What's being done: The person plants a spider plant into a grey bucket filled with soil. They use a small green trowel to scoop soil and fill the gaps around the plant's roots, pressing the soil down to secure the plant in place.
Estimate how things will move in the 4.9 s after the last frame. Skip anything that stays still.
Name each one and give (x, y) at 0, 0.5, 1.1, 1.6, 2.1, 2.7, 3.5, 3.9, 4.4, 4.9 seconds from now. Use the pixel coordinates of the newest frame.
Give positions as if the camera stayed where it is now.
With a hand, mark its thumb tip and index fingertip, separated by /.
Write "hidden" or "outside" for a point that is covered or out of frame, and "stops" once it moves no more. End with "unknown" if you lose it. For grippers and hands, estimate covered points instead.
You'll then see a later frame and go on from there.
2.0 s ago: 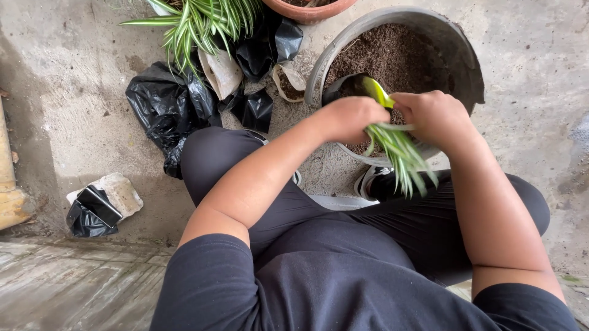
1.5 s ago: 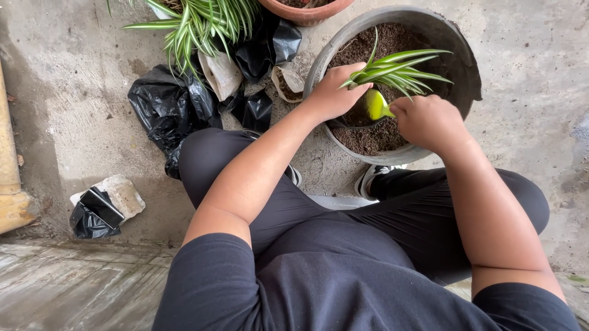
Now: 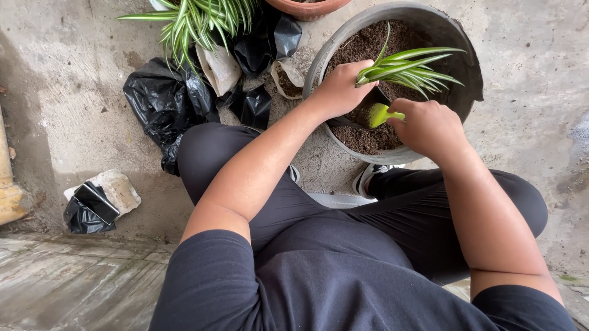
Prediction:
small striped spider plant: (396, 70) (388, 159) stops
small green trowel: (382, 115) (376, 95) (360, 97) (365, 92) (400, 86) (415, 76) (424, 82) (422, 94) (372, 98) (367, 99)
left hand: (374, 80)/(371, 86) (377, 133)/(385, 141) (371, 141)/(376, 145) (373, 138)/(377, 144) (380, 143)/(384, 141) (378, 138)/(381, 142) (378, 141)/(378, 143) (373, 142)/(378, 142) stops
right hand: (396, 124)/(397, 113) (401, 110)/(395, 99) (398, 103)/(375, 108) (402, 93)/(385, 100) (437, 110)/(425, 92) (418, 89)/(428, 90) (444, 92)/(438, 97) (445, 110)/(435, 114) (396, 124)/(393, 109) (397, 116)/(388, 105)

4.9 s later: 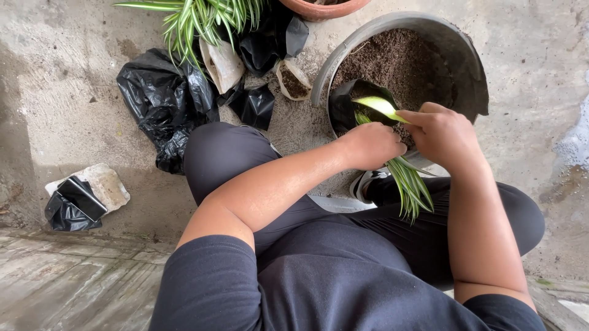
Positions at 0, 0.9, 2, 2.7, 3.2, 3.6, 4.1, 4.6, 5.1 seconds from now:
small striped spider plant: (399, 168) (399, 170) (398, 169) (411, 97) (410, 75) stops
small green trowel: (382, 107) (381, 106) (380, 105) (395, 113) (388, 121) (375, 124) (389, 115) (389, 113) (374, 126)
left hand: (383, 150)/(390, 152) (385, 154)/(388, 154) (381, 156)/(387, 151) (383, 99)/(395, 91) (388, 84)/(384, 90) stops
right hand: (411, 127)/(403, 115) (414, 125)/(401, 114) (397, 128)/(390, 113) (409, 118)/(408, 108) (410, 131)/(407, 140) (397, 133)/(390, 136) (406, 129)/(402, 120) (405, 127)/(400, 123) (393, 133)/(390, 134)

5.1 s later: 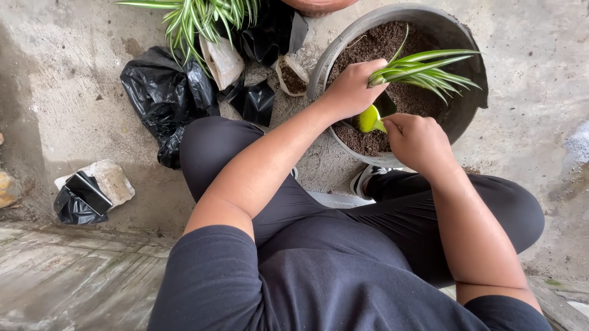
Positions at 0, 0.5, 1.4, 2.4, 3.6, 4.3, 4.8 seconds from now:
small striped spider plant: (407, 71) (406, 68) (407, 71) (405, 160) (404, 156) stops
small green trowel: (372, 120) (388, 108) (390, 109) (365, 98) (368, 88) (361, 89) (370, 93)
left hand: (383, 81)/(385, 83) (383, 78)/(382, 82) (381, 78)/(381, 85) (389, 143)/(389, 145) stops
right hand: (391, 128)/(388, 129) (404, 118)/(402, 117) (407, 117)/(407, 120) (397, 110)/(386, 100) (404, 97)/(390, 90) (389, 100)/(380, 91) (403, 101)/(396, 96)

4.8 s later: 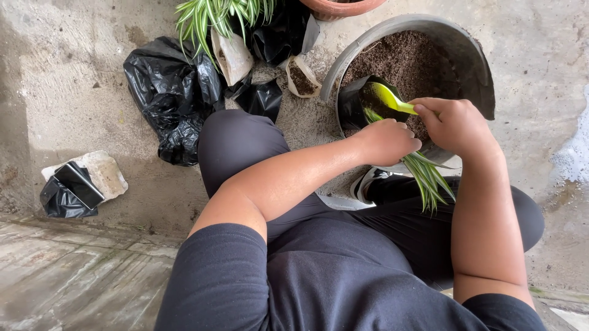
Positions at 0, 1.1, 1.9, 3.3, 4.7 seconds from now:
small striped spider plant: (415, 163) (426, 78) (426, 80) (431, 71) (426, 68)
small green trowel: (390, 99) (402, 117) (402, 116) (369, 130) (428, 91)
left hand: (399, 149)/(402, 148) (407, 84)/(402, 92) (401, 89)/(397, 94) (409, 78)/(398, 91) (407, 75)/(396, 88)
right hand: (423, 110)/(416, 104) (428, 121)/(428, 141) (429, 118)/(428, 136) (378, 141)/(386, 144) (433, 103)/(434, 108)

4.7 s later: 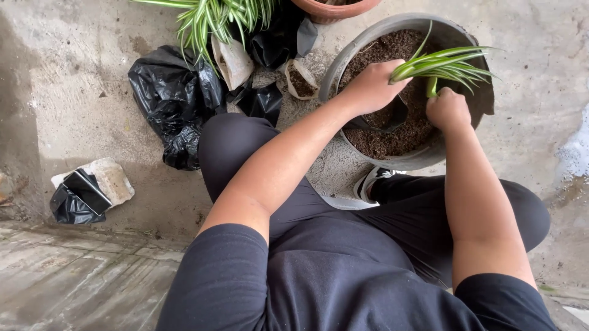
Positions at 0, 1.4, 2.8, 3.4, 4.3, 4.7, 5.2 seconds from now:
small striped spider plant: (430, 65) (427, 59) (426, 64) (429, 86) (419, 158) stops
small green trowel: (432, 88) (430, 120) (406, 111) (464, 77) (436, 97) (455, 98) (419, 103)
left hand: (411, 73)/(400, 87) (406, 71)/(396, 84) (405, 73)/(395, 86) (394, 92)/(396, 95) (408, 141)/(406, 139) (407, 139)/(404, 140) (408, 142)/(409, 140)
right hand: (437, 100)/(439, 105) (450, 146)/(439, 142) (428, 112)/(424, 109) (480, 86)/(480, 92) (453, 109)/(447, 106) (474, 110)/(467, 112) (447, 113)/(437, 115)

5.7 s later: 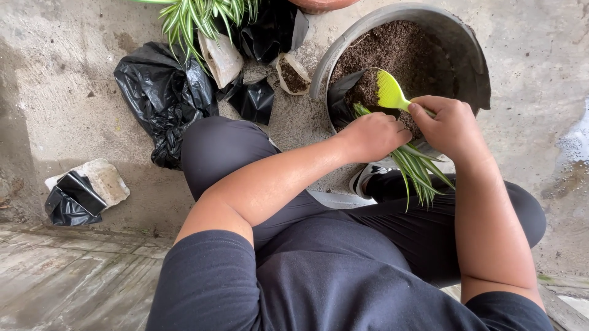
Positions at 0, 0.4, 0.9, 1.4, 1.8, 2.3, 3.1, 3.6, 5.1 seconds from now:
small striped spider plant: (407, 156) (407, 158) (407, 159) (407, 159) (405, 159) (406, 160) (404, 160) (403, 161) (396, 64)
small green trowel: (392, 94) (385, 96) (377, 107) (369, 94) (379, 93) (380, 97) (372, 104) (366, 95) (386, 113)
left hand: (397, 141)/(398, 137) (396, 138)/(398, 137) (392, 140)/(391, 138) (392, 136)/(388, 141) (391, 143)/(390, 141) (390, 142)/(392, 141) (388, 139)/(389, 143) (390, 140)/(389, 142) (377, 77)/(374, 85)
right hand: (416, 110)/(414, 105) (409, 118)/(409, 105) (411, 120)/(396, 110) (392, 108)/(385, 102) (409, 107)/(399, 98) (408, 114)/(400, 104) (398, 119)/(390, 112) (389, 113)/(381, 105) (411, 117)/(404, 114)

